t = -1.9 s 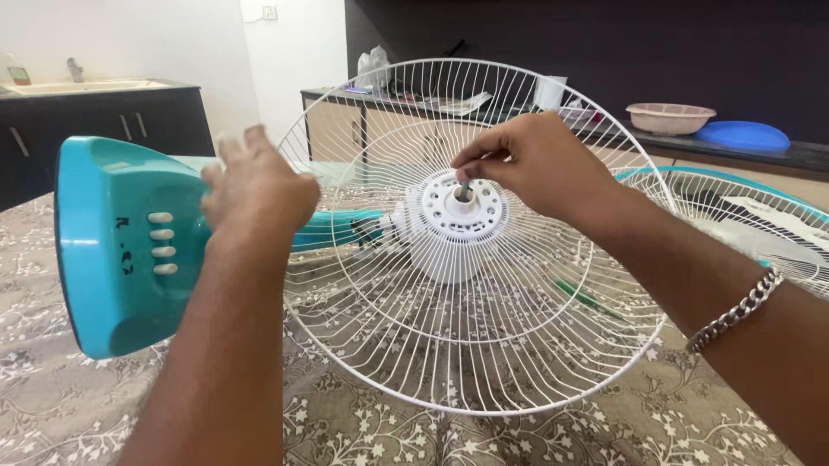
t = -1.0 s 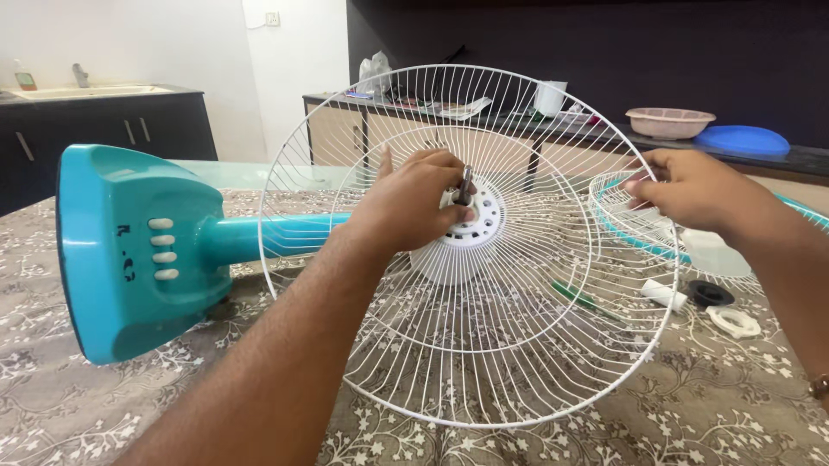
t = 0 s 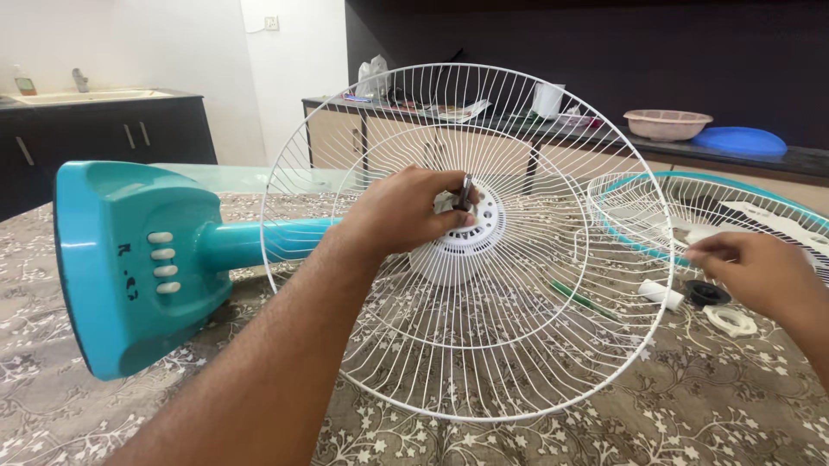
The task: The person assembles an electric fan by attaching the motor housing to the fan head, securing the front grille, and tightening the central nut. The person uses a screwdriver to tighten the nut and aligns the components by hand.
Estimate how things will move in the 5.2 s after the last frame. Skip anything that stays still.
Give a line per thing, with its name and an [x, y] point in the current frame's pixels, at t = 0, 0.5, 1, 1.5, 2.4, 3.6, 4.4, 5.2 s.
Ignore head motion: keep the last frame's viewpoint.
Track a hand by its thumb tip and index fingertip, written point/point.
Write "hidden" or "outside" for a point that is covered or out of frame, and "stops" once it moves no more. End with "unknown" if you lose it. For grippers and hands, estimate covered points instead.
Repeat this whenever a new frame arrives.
white plastic lock nut: [731, 320] [731, 320] [739, 316] [715, 176] [457, 203] stops
left hand: [474, 224]/[471, 200] [474, 220]/[472, 198] [473, 221]/[472, 200] [470, 222]/[466, 175] [477, 242]/[463, 179] [459, 262]/[455, 175] stops
right hand: [690, 258]/[699, 255] [751, 304]/[779, 303] [734, 324]/[755, 316] [753, 171]/[734, 169] [468, 184]/[468, 181] [471, 238]/[473, 184] [472, 232]/[470, 192] [466, 229]/[475, 189]

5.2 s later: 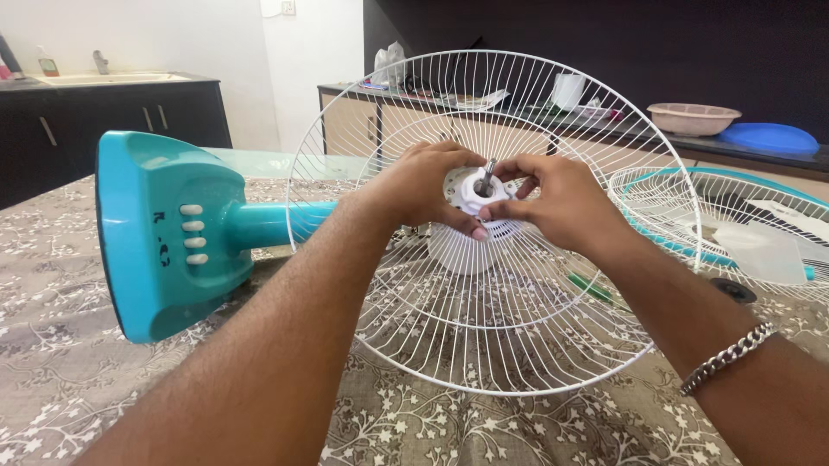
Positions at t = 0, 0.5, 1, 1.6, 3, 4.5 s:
left hand: [479, 249]/[480, 166] [478, 247]/[480, 165] [481, 247]/[480, 167] [480, 246]/[482, 166] [478, 245]/[476, 167] [479, 244]/[469, 128]

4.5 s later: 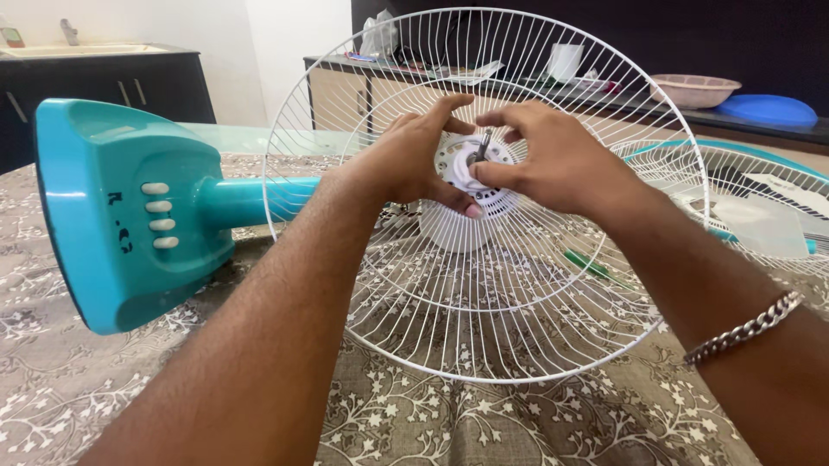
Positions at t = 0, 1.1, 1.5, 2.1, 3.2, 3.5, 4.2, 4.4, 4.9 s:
right hand: [478, 179]/[491, 136] [480, 179]/[521, 171] [493, 182]/[520, 152] [461, 187]/[487, 114] [470, 163]/[509, 117] [501, 155]/[531, 158] [490, 195]/[474, 136] [498, 193]/[470, 150] [454, 182]/[492, 152]

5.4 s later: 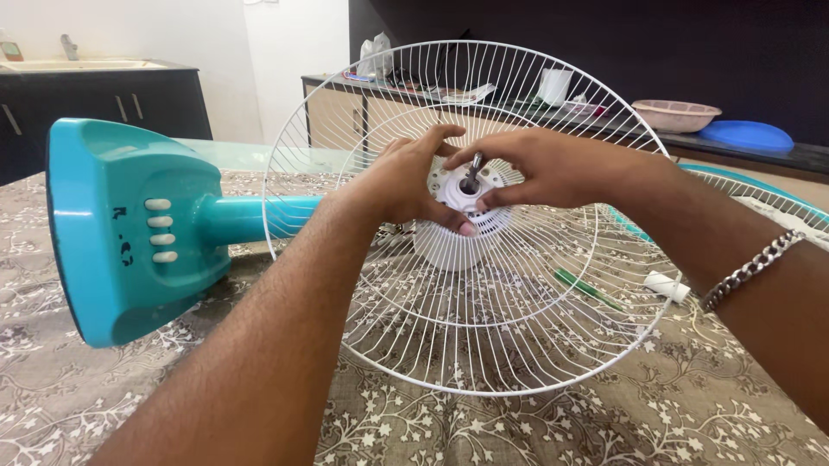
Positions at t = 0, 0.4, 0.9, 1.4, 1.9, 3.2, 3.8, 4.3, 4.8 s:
right hand: [480, 211]/[452, 167] [448, 203]/[456, 165] [483, 211]/[493, 180] [467, 212]/[501, 189] [494, 201]/[456, 167] [453, 211]/[464, 171] [468, 217]/[484, 172] [449, 203]/[486, 188] [479, 217]/[465, 178]

